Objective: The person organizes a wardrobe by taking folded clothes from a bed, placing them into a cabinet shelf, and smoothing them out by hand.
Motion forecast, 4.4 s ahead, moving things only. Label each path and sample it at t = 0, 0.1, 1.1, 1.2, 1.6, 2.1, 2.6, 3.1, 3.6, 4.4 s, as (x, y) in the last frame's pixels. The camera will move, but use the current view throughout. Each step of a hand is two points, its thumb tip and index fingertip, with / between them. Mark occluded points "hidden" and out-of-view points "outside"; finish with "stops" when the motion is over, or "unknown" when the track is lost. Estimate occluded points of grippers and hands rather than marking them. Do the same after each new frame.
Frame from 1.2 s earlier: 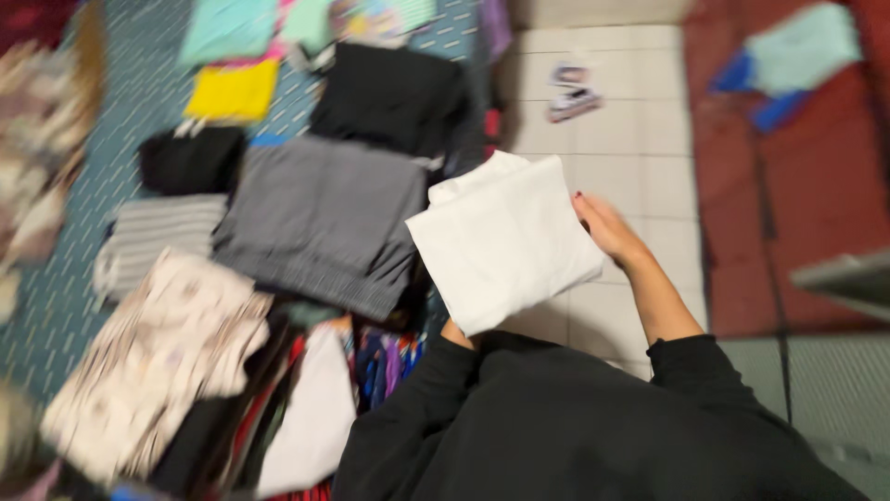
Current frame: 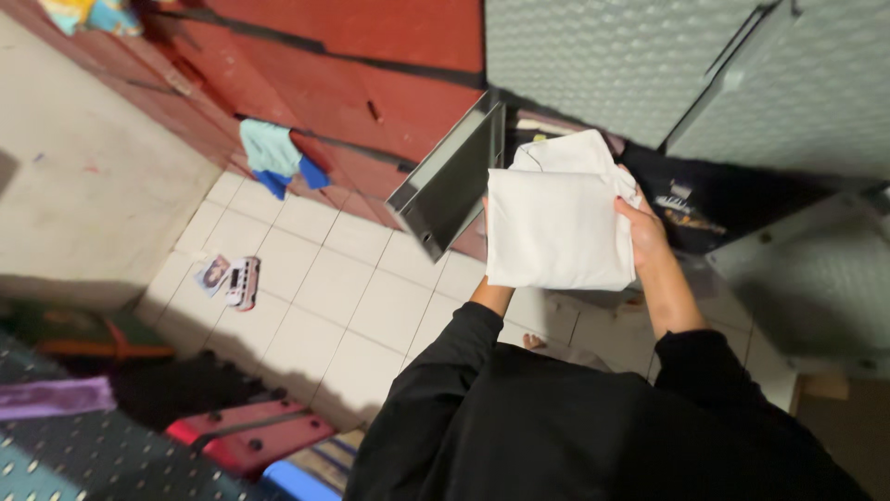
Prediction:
folded white clothes: (560, 216) (576, 192) hidden hidden hidden hidden hidden hidden hidden hidden
left hand: (516, 187)/(550, 173) (528, 156)/(561, 140) (532, 96)/(542, 78) (527, 95)/(536, 80) (553, 100)/(545, 90) (542, 105)/(545, 105) (510, 207)/(509, 197) (495, 241)/(501, 233) (542, 170)/(548, 170) (551, 164)/(550, 167)
right hand: (615, 200)/(616, 170) (628, 171)/(626, 150) (656, 58)/(663, 53) (656, 59)/(662, 53) (651, 58)/(658, 53) (644, 81)/(651, 73) (534, 210)/(531, 192) (546, 197)/(544, 182) (580, 192)/(574, 175) (575, 165)/(573, 154)

